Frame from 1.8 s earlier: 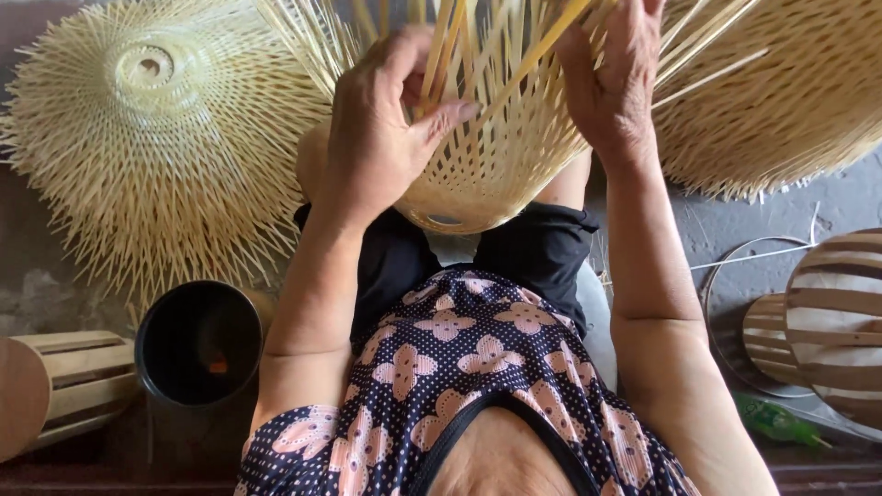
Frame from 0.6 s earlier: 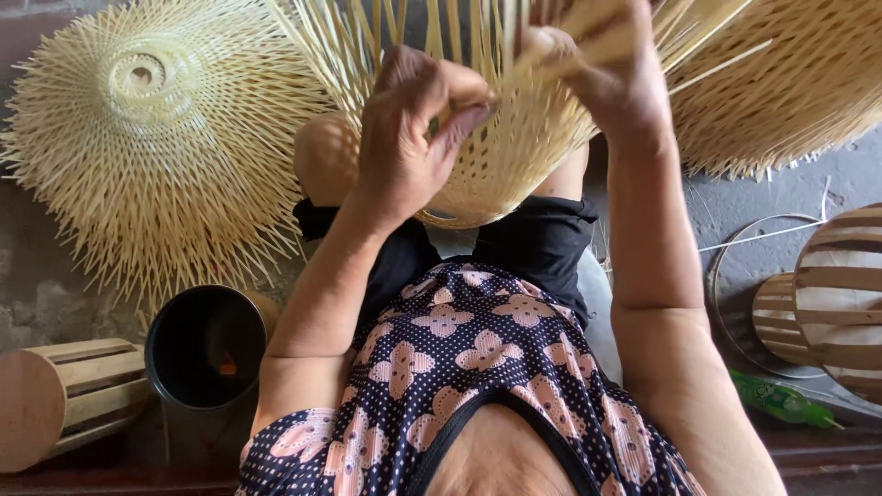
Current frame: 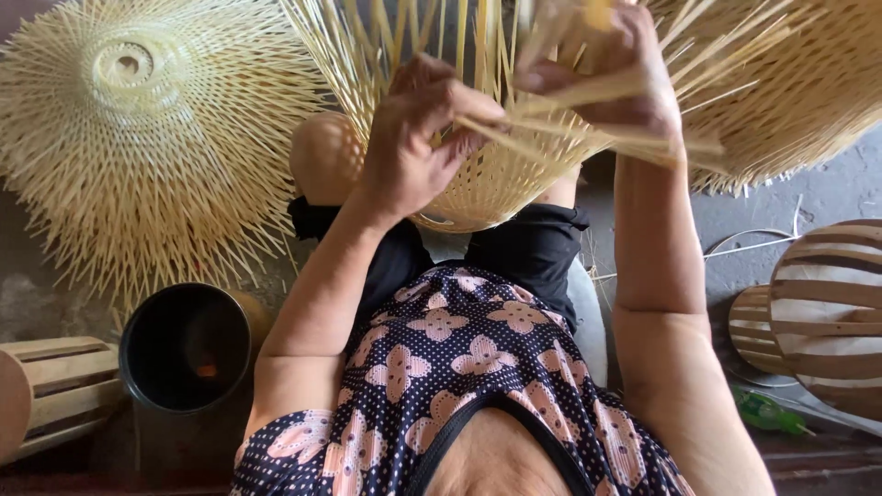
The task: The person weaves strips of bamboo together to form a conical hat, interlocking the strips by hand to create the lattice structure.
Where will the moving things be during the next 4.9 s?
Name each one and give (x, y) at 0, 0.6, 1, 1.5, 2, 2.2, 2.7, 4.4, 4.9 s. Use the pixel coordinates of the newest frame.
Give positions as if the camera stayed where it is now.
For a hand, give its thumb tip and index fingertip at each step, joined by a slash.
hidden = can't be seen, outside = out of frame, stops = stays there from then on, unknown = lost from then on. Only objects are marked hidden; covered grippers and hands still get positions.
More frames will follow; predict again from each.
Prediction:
partly woven bamboo hat: (507, 131) (504, 128) (504, 121) (503, 125) (497, 125) (500, 122) (492, 116) (498, 122) (497, 125)
left hand: (498, 120)/(492, 115) (492, 112)/(482, 104) (499, 117)/(491, 116) (485, 123)/(470, 86) (479, 110)/(483, 109) (478, 125)/(473, 124) (476, 122)/(474, 116) (474, 103)/(464, 86) (463, 89)/(451, 83)
right hand: (519, 76)/(533, 42) (524, 70)/(536, 41) (503, 81)/(535, 36) (518, 55)/(559, 26) (525, 63)/(531, 26) (493, 72)/(517, 37) (496, 91)/(514, 40) (555, 31)/(559, 2) unknown

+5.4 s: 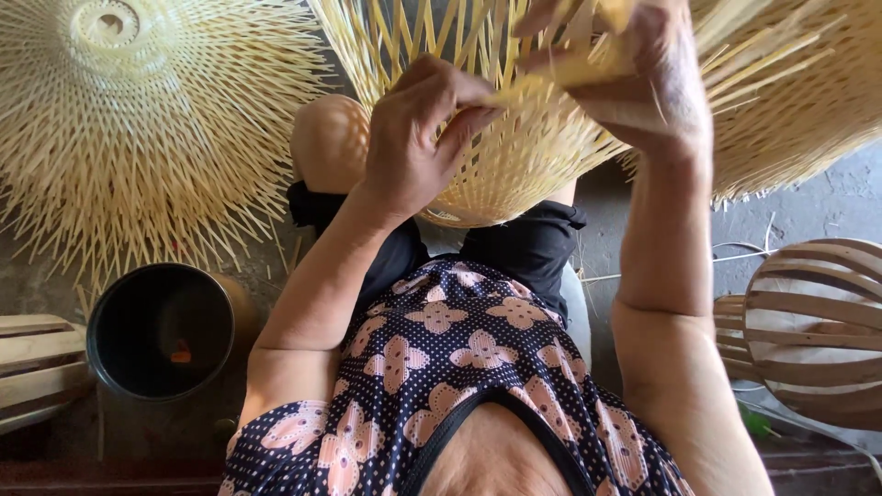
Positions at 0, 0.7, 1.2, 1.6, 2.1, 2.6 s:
left hand: (498, 111)/(485, 99) (493, 91)/(478, 87) (503, 98)/(490, 84) (497, 89)/(454, 31) (499, 117)/(464, 78) (502, 116)/(486, 108)
right hand: (519, 59)/(553, 0) (560, 29)/(588, 2) unknown

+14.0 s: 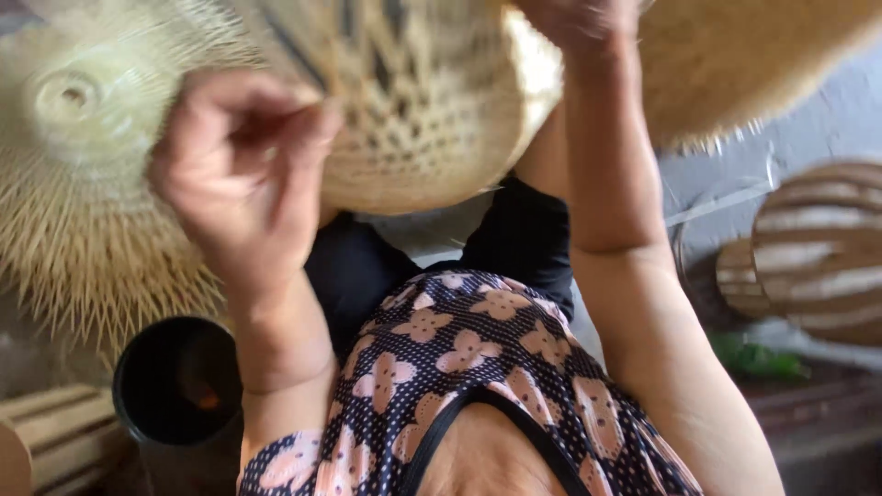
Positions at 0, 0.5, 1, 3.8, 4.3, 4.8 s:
partly woven bamboo hat: (420, 96) (410, 127) (425, 124) (398, 131) (379, 137) (387, 126)
left hand: (332, 101)/(304, 102) (381, 95)/(340, 90) (413, 101)/(387, 104) (380, 95)/(351, 94) (346, 87)/(284, 49) (348, 99)/(307, 69)

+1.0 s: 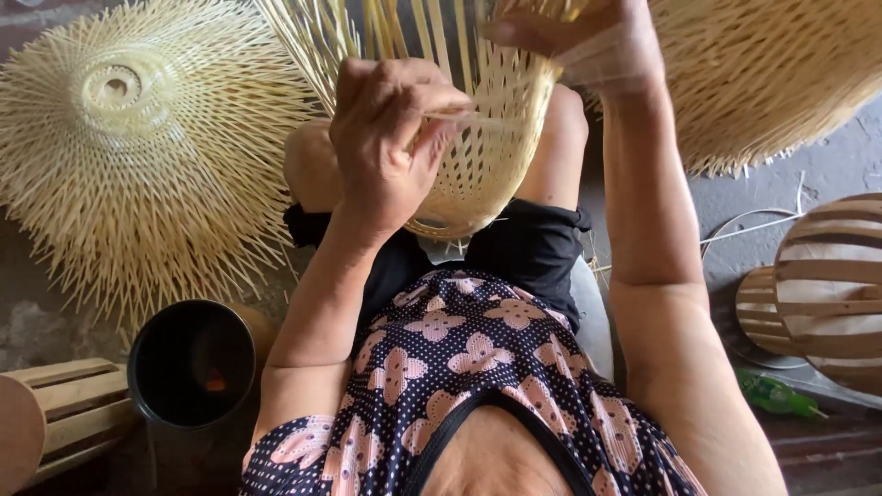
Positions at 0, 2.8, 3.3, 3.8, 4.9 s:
partly woven bamboo hat: (482, 124) (456, 129) (440, 132) (446, 123) (460, 110)
left hand: (475, 101)/(452, 101) (445, 93)/(419, 89) (415, 82)/(366, 40) (417, 92)/(387, 60) (445, 106)/(430, 106)
right hand: (497, 37)/(510, 6) (480, 67)/(484, 40) unknown

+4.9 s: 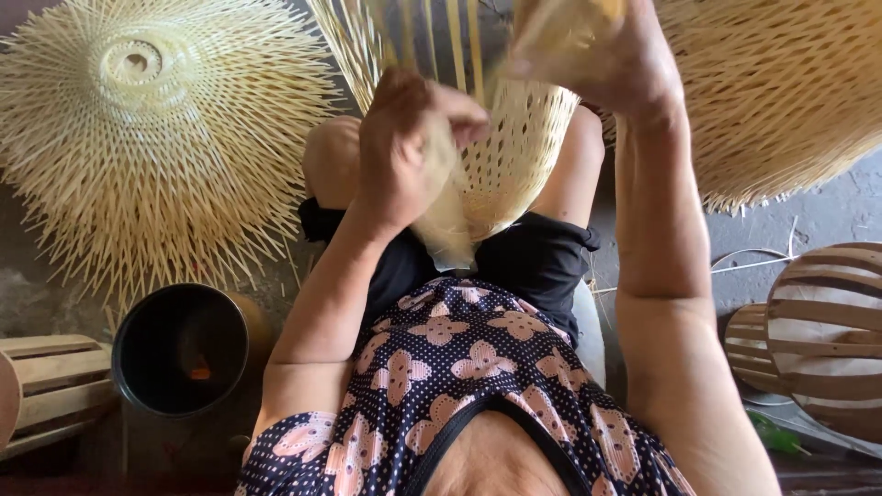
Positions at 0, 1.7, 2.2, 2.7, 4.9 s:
partly woven bamboo hat: (496, 124) (488, 131) (477, 134) (474, 125) (488, 127)
left hand: (484, 119)/(472, 117) (462, 106)/(449, 117) (473, 105)/(453, 95) (428, 58)/(416, 50) (486, 108)/(466, 96)

